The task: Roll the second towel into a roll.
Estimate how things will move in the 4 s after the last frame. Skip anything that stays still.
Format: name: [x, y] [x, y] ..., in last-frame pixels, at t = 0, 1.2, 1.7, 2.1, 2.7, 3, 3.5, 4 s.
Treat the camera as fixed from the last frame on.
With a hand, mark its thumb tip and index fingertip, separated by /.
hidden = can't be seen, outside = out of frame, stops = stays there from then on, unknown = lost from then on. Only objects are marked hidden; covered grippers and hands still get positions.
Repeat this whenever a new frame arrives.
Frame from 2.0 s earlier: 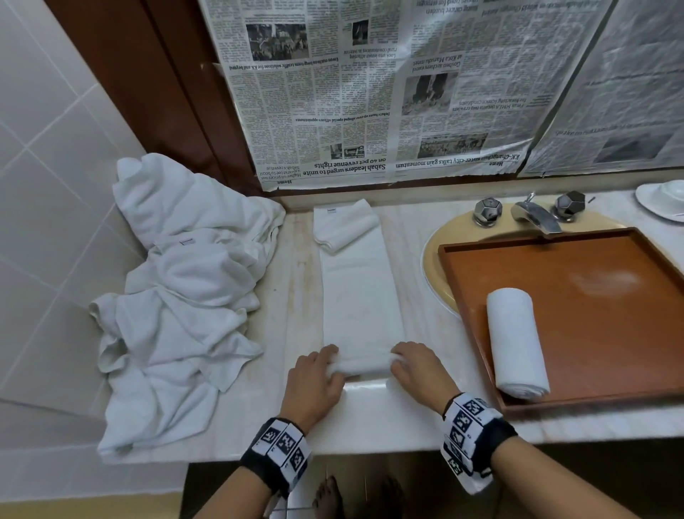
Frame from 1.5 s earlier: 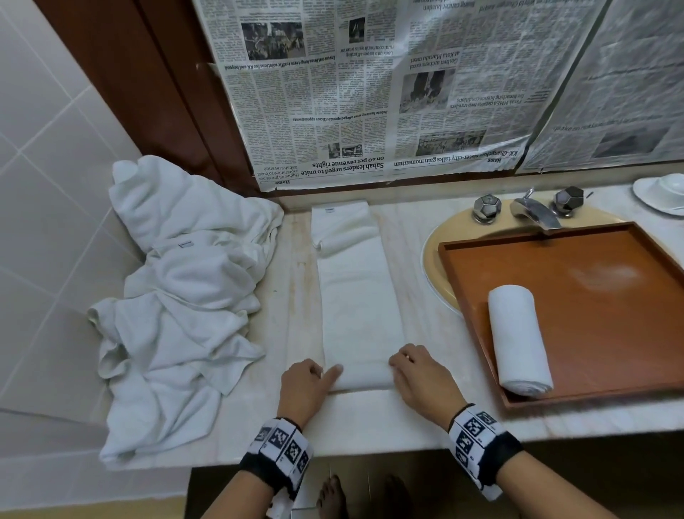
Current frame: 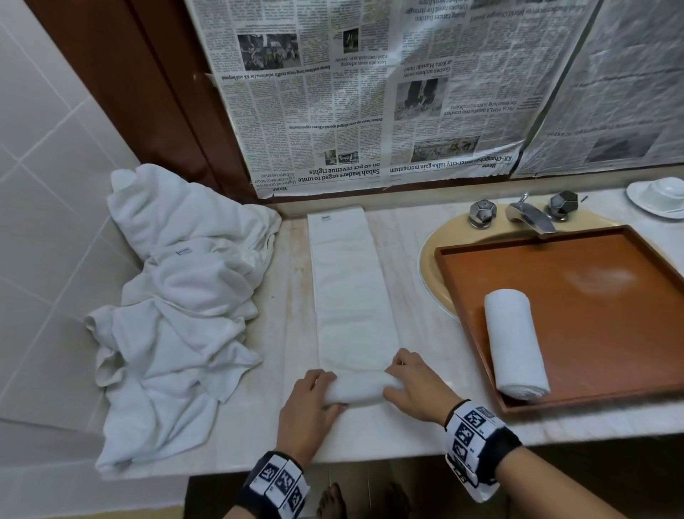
white hand towel: [353, 316] [353, 314] [351, 306] [356, 319] [354, 322] [353, 321] [357, 327] [356, 332]
left hand: [347, 402]/[337, 378] [343, 381]/[334, 360] [353, 365]/[341, 335] [353, 390]/[337, 350] [357, 389]/[340, 356] [356, 380]/[337, 366] [346, 361]/[339, 353] [355, 379]/[348, 361]
right hand: [384, 388]/[387, 382] [377, 361]/[377, 353] [368, 361]/[372, 347] [369, 357]/[371, 355] [363, 354]/[365, 361] [363, 386]/[370, 368] [360, 366]/[374, 361] [360, 374]/[366, 365]

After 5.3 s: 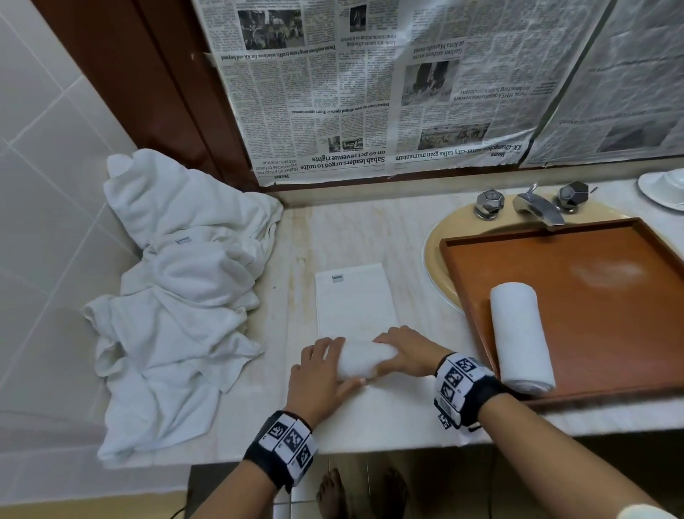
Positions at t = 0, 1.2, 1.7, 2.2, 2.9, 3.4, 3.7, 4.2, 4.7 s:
white hand towel: [357, 332] [360, 333] [360, 342] [359, 353] [360, 344] [355, 353] [355, 367] [372, 403] [559, 342]
left hand: [364, 376]/[342, 338] [368, 366]/[347, 331] [365, 368]/[351, 336] [366, 365]/[352, 340] [362, 368]/[348, 326] [362, 356]/[339, 324] [367, 358]/[340, 358] [375, 392]/[360, 377] [492, 326]/[479, 315]
right hand: [372, 371]/[370, 349] [379, 363]/[375, 330] [372, 372]/[375, 337] [371, 379]/[375, 344] [366, 354]/[368, 324] [370, 371]/[371, 331] [372, 379]/[375, 345] [382, 425]/[394, 401] [569, 366]/[582, 338]

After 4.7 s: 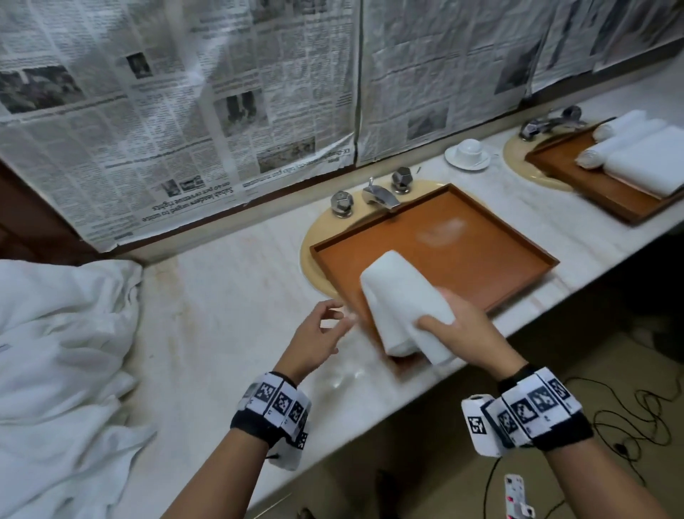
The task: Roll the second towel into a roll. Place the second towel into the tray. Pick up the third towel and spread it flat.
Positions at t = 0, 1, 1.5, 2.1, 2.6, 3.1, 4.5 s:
white hand towel: [411, 303] [413, 302] [413, 302] [419, 290] stops
white hand towel: [59, 428] [59, 428] [59, 428] [59, 428] [59, 428] [89, 439] [184, 376]
left hand: [353, 311]/[346, 305] [398, 313]/[363, 300] [401, 316]/[364, 303] [304, 342]/[282, 329] [117, 434]/[89, 414] [38, 448]/[3, 414] [154, 392]/[139, 362]
right hand: [416, 320]/[422, 293] [426, 297]/[433, 306] [425, 297]/[426, 298] [355, 303]/[360, 272] [171, 395]/[181, 347] [73, 410]/[69, 375] [140, 350]/[151, 349]

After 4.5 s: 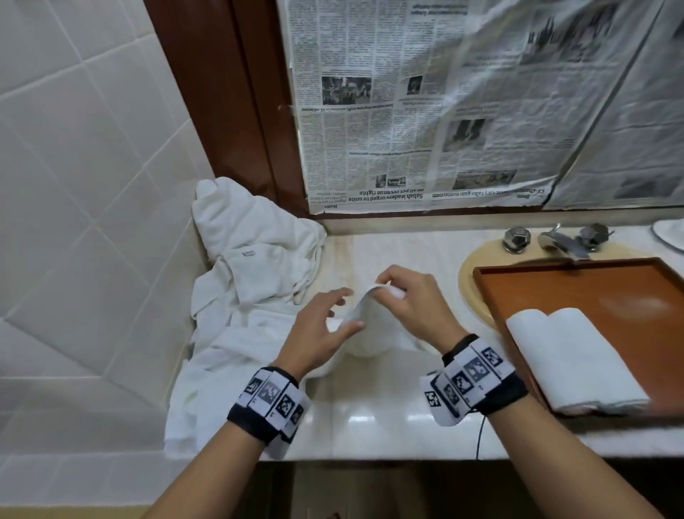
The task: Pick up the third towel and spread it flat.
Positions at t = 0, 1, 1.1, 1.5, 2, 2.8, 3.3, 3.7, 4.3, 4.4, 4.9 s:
white hand towel: [358, 326] [352, 295] [363, 286] [407, 278] [412, 292] [343, 350] [346, 341] [399, 301] [427, 386] [421, 405] [406, 468]
left hand: [364, 323]/[354, 298] [289, 389]/[271, 348] [283, 383]/[260, 341] [272, 372]/[246, 324] [230, 378]/[218, 347] [291, 366]/[259, 340] [256, 370]/[253, 349] [259, 370]/[238, 344] [365, 369]/[362, 369] [364, 363]/[358, 361] [413, 397]/[414, 394]
right hand: [373, 287]/[378, 290] [391, 271]/[392, 279] [410, 258]/[409, 259] [485, 225]/[478, 219] [507, 227]/[501, 229] [327, 355]/[335, 322] [328, 325]/[335, 318] [384, 263]/[393, 264] [448, 370]/[445, 354] [449, 399]/[451, 384] [412, 390]/[408, 340]

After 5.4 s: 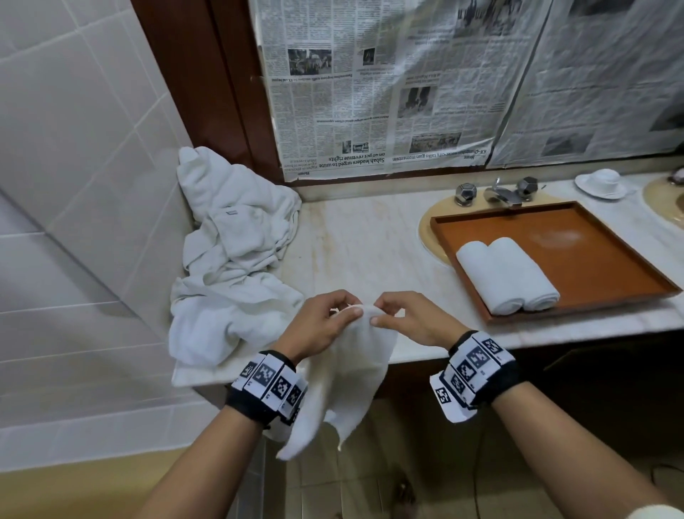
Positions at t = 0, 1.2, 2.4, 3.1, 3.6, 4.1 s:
white hand towel: [344, 369] [399, 313] [369, 257] stops
left hand: [361, 308]/[361, 312] [306, 240]/[307, 248] [306, 185]/[309, 190] [329, 217]/[320, 205] [329, 223]/[320, 214] [399, 213]/[409, 208]
right hand: [371, 320]/[376, 319] [475, 232]/[481, 227] [414, 180]/[414, 176] [382, 210]/[383, 204] [398, 219]/[405, 210] [413, 241]/[415, 237]

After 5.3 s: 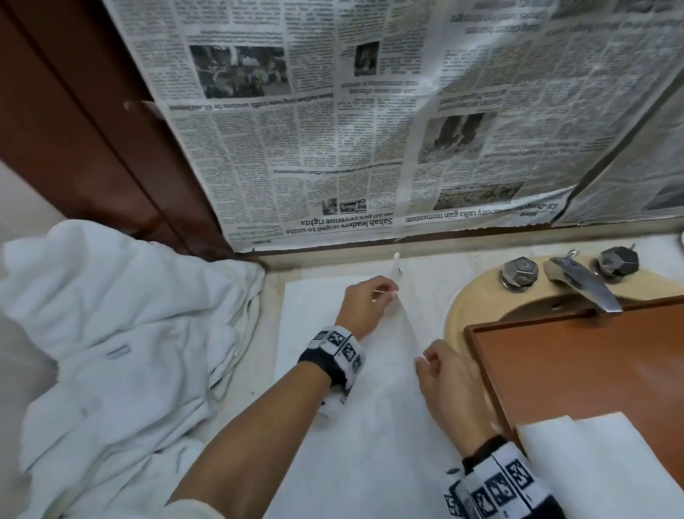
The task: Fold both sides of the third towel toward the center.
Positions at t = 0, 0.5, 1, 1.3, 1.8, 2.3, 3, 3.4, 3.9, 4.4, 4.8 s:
white hand towel: [363, 401] [311, 389] [308, 385] [310, 396] [314, 401] [344, 405] [348, 426] [328, 444] [331, 443] [334, 426] [335, 396]
left hand: [390, 295]/[394, 292] [284, 320]/[285, 314] [273, 321]/[273, 307] [292, 317]/[292, 299] [293, 332]/[282, 309] [322, 354]/[307, 326] [312, 375]/[320, 375] [288, 374]/[298, 374] [284, 381]/[289, 376] [307, 369]/[303, 339] [318, 336]/[316, 310]
right hand: [421, 361]/[427, 368] [281, 374]/[283, 367] [267, 392]/[271, 388] [323, 336]/[327, 319] [335, 351]/[334, 323] [372, 360]/[369, 329] [354, 452]/[363, 453] [293, 465]/[295, 461] outside [350, 381]/[352, 349] [327, 348]/[324, 323]

